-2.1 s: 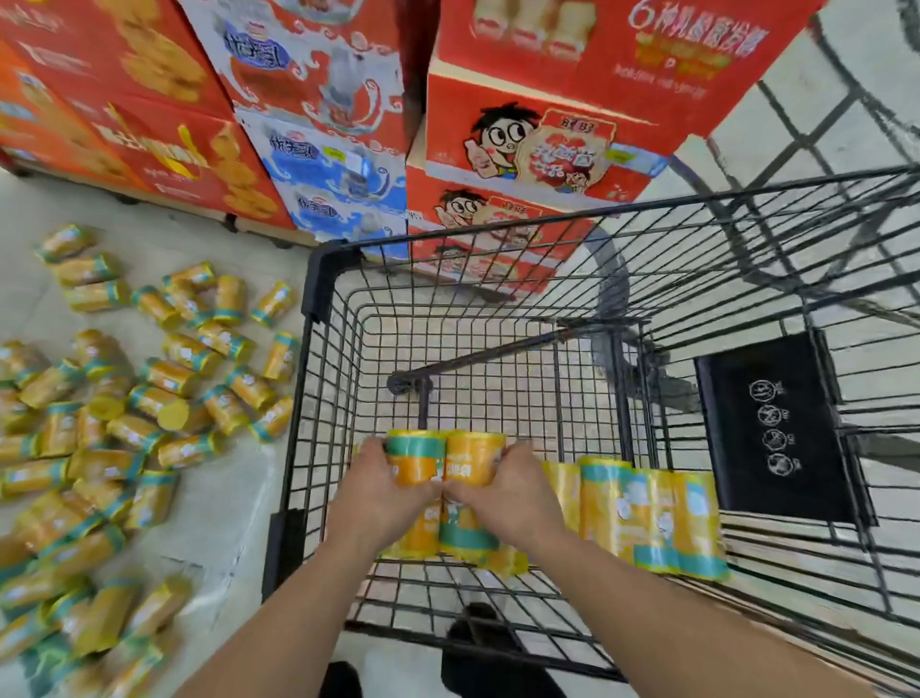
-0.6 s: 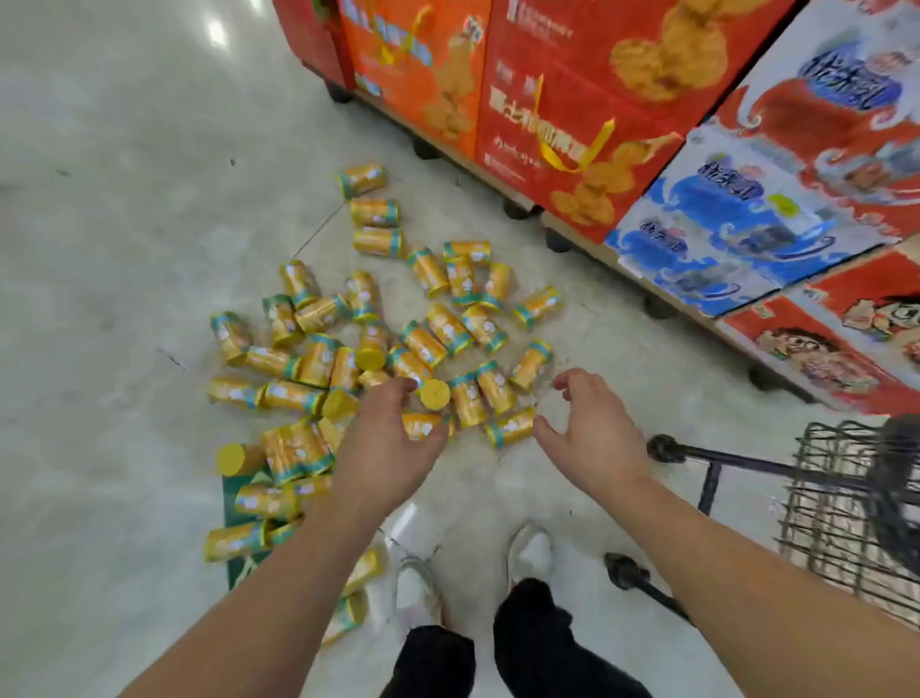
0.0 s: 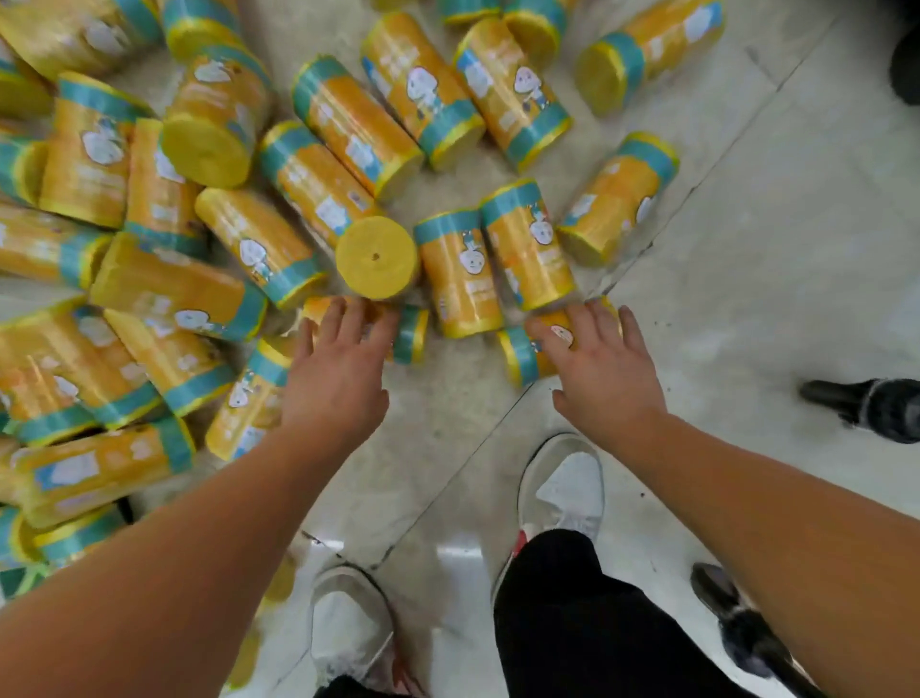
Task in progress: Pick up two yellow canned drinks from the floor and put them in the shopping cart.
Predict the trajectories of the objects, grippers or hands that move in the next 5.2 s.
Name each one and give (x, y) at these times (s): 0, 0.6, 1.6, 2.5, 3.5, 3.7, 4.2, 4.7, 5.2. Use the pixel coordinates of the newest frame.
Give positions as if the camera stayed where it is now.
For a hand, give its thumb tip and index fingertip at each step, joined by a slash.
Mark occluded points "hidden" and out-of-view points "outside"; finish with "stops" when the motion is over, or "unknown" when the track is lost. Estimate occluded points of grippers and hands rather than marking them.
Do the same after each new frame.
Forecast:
yellow can with teal band: (369, 331) (405, 345) hidden outside hidden hidden hidden hidden hidden
yellow can with teal band: (459, 273) (459, 273) (459, 273) (459, 273) (459, 273) (459, 273) (459, 273) (459, 261) (488, 230)
yellow can with teal band: (526, 245) (526, 245) (526, 245) (526, 245) (526, 245) (526, 245) (526, 245) (520, 234) (607, 194)
right hand: (570, 397)/(542, 329) (558, 385)/(555, 305) unknown

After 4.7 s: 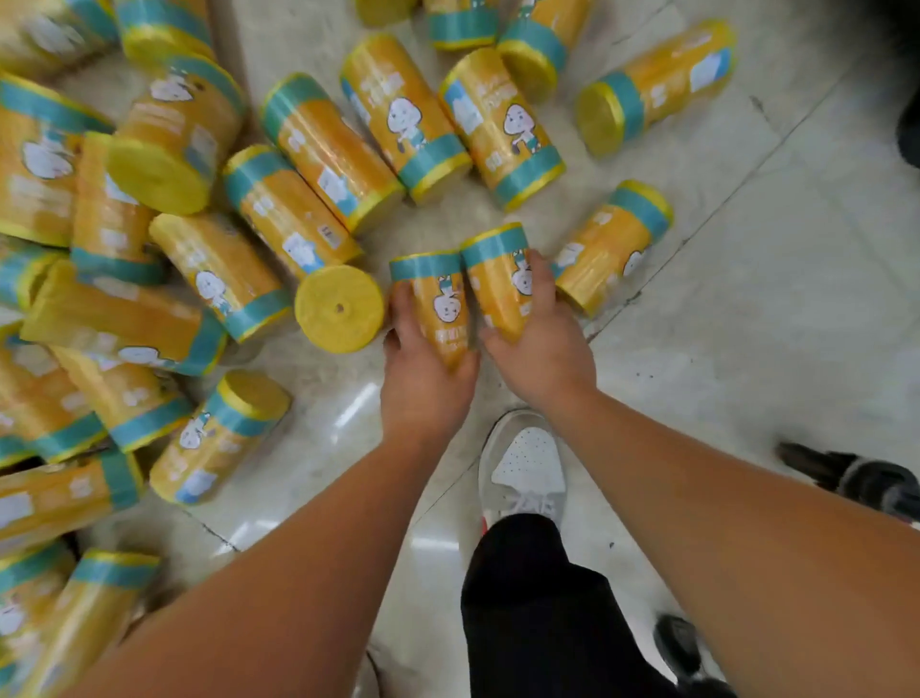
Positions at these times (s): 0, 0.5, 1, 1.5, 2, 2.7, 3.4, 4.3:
yellow can with teal band: (436, 305) (448, 330) hidden hidden hidden hidden hidden hidden
yellow can with teal band: (502, 279) (590, 295) hidden hidden hidden hidden hidden hidden
left hand: (473, 349)/(403, 284) (523, 399)/(383, 268) unknown
right hand: (486, 324)/(535, 248) (547, 357)/(657, 242) unknown

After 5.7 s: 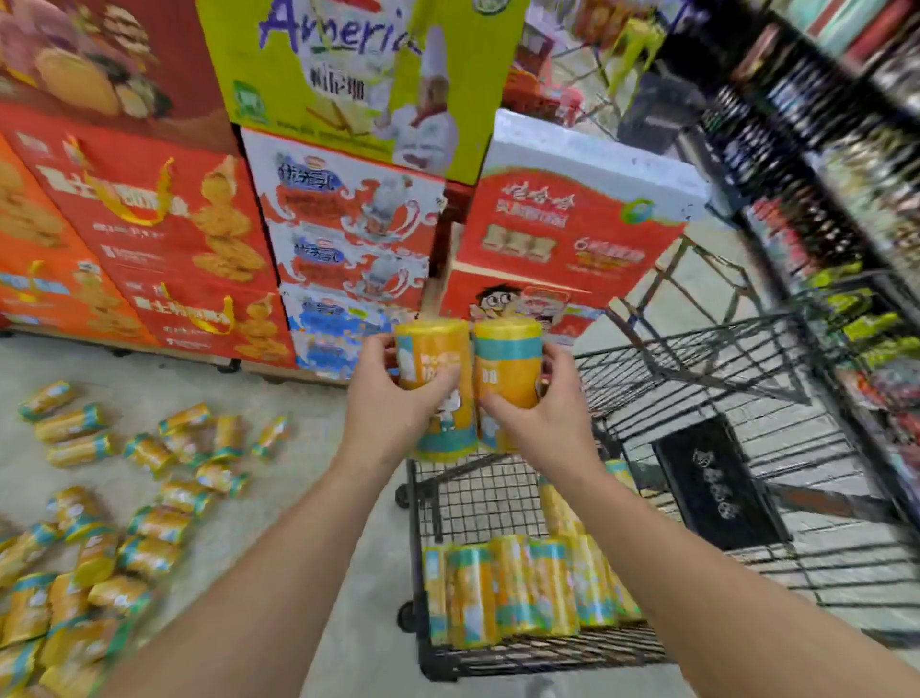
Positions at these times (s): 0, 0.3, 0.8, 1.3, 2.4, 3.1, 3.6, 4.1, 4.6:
black wire shopping cart: (647, 504) (647, 504) (647, 504) (647, 504) (755, 559) (668, 527) (570, 519) (502, 570) (514, 450)
yellow can with teal band: (437, 389) (506, 460) (468, 510) (491, 508) (350, 502) stops
yellow can with teal band: (509, 381) (660, 438) (654, 487) (656, 490) (486, 466) stops
left hand: (457, 372)/(418, 343) (592, 431)/(552, 420) (565, 481)/(525, 478) (585, 488)/(542, 470) (686, 679)/(652, 643) (587, 657)/(572, 663) (463, 689)/(465, 692) outside/(374, 685) outside
right hand: (479, 389)/(526, 343) (651, 444)/(673, 414) (648, 487)/(673, 476) (659, 497)/(677, 472) (801, 676)/(769, 646) (689, 640)/(677, 637) (582, 653)/(580, 649) (541, 666)/(538, 651) outside

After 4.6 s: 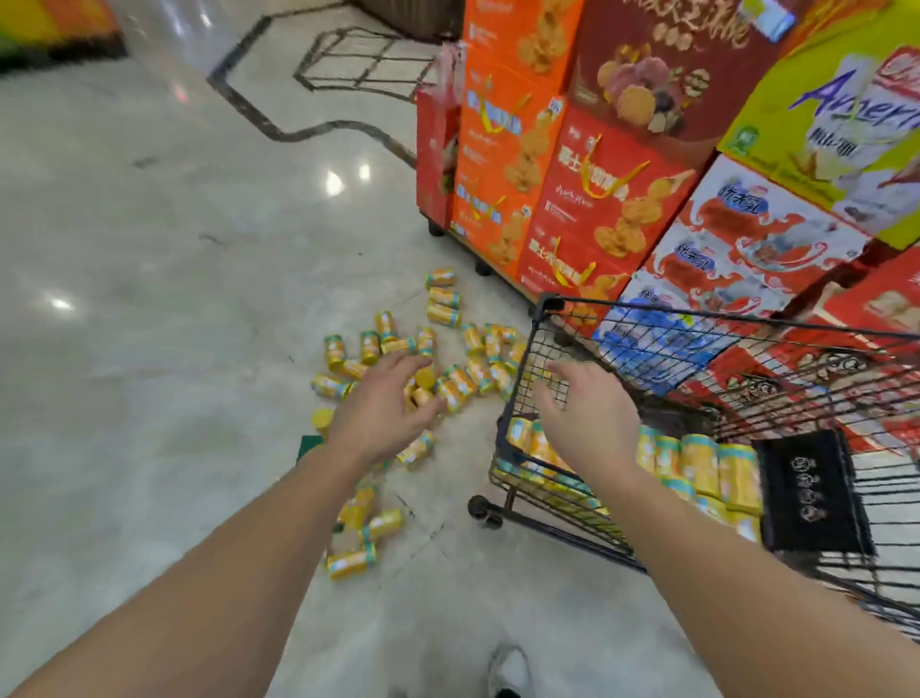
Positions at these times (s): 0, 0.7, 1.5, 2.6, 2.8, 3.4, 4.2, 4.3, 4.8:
yellow can with teal band: (358, 505) (358, 505) (354, 490) (591, 349) (634, 389) (639, 434) hidden hidden hidden
yellow can with teal band: (382, 525) (382, 525) (380, 518) (679, 368) (725, 421) (672, 440) hidden hidden hidden
left hand: (447, 397)/(431, 362) (340, 482)/(325, 470) (363, 494)/(342, 489) (609, 355)/(580, 323) (655, 397)/(619, 368) (656, 433)/(622, 419) (292, 382)/(271, 374) (252, 423)/(231, 417) (308, 523)/(287, 523)
right hand: (541, 379)/(548, 368) (376, 490)/(380, 468) (390, 533)/(385, 510) (658, 363)/(681, 369) (704, 412)/(726, 427) (668, 439)/(687, 443) (342, 382)/(353, 360) (300, 423)/(310, 400) (340, 554)/(337, 531)

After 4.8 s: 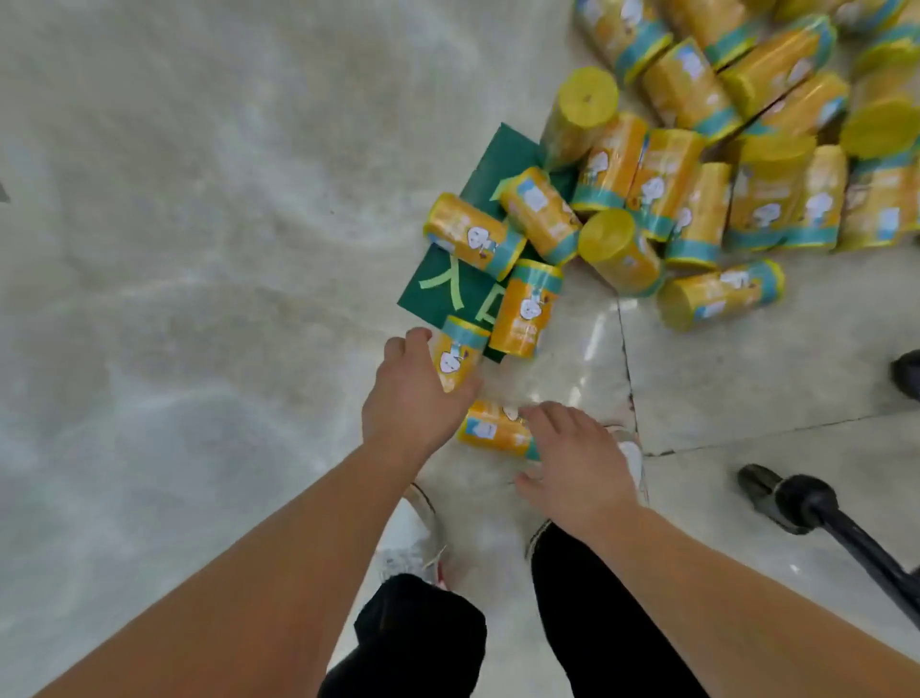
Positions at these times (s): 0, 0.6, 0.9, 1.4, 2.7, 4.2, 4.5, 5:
yellow can with teal band: (456, 357) (444, 351) (511, 294) hidden hidden hidden hidden hidden
yellow can with teal band: (502, 430) (505, 418) (698, 336) hidden hidden hidden hidden hidden
yellow can with teal band: (526, 308) (526, 308) (526, 308) (526, 308) (526, 308) (536, 295) (524, 300) (579, 235)
yellow can with teal band: (722, 292) (722, 292) (722, 292) (722, 292) (722, 292) (722, 292) (719, 294) (870, 239)
left hand: (477, 370)/(429, 332) (463, 371)/(429, 332) (614, 307)/(503, 187) unknown
right hand: (514, 465)/(519, 403) (507, 439)/(524, 390) (680, 404)/(766, 287) unknown

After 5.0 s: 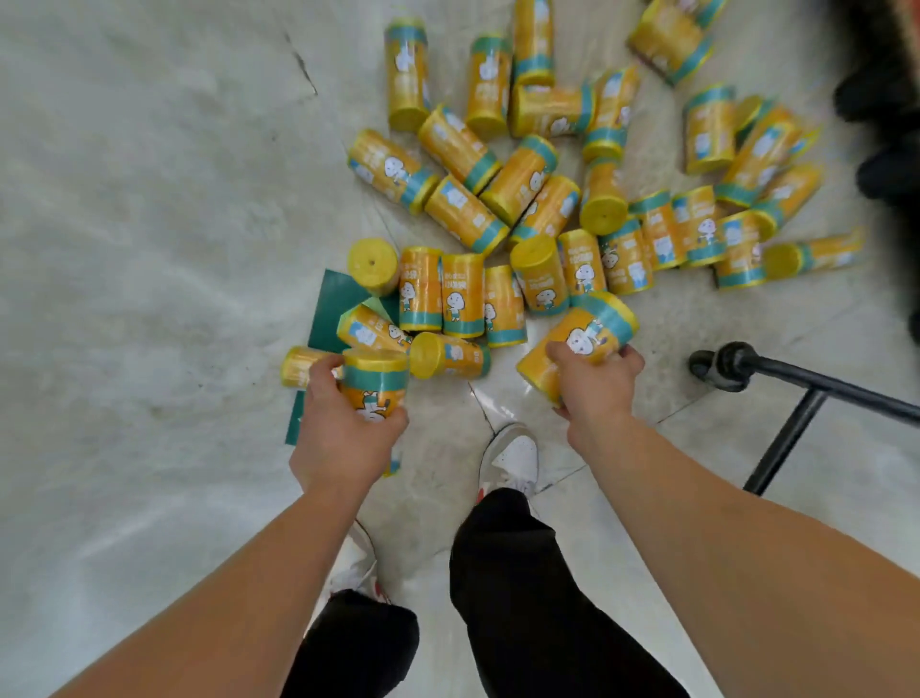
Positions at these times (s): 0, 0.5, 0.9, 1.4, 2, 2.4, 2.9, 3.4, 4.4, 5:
yellow can with teal band: (374, 403) hidden hidden outside outside stops
yellow can with teal band: (578, 345) hidden hidden outside outside stops
yellow can with teal band: (306, 368) (306, 368) (306, 368) (306, 368) (306, 368) (306, 368) (306, 368) (327, 371) hidden hidden

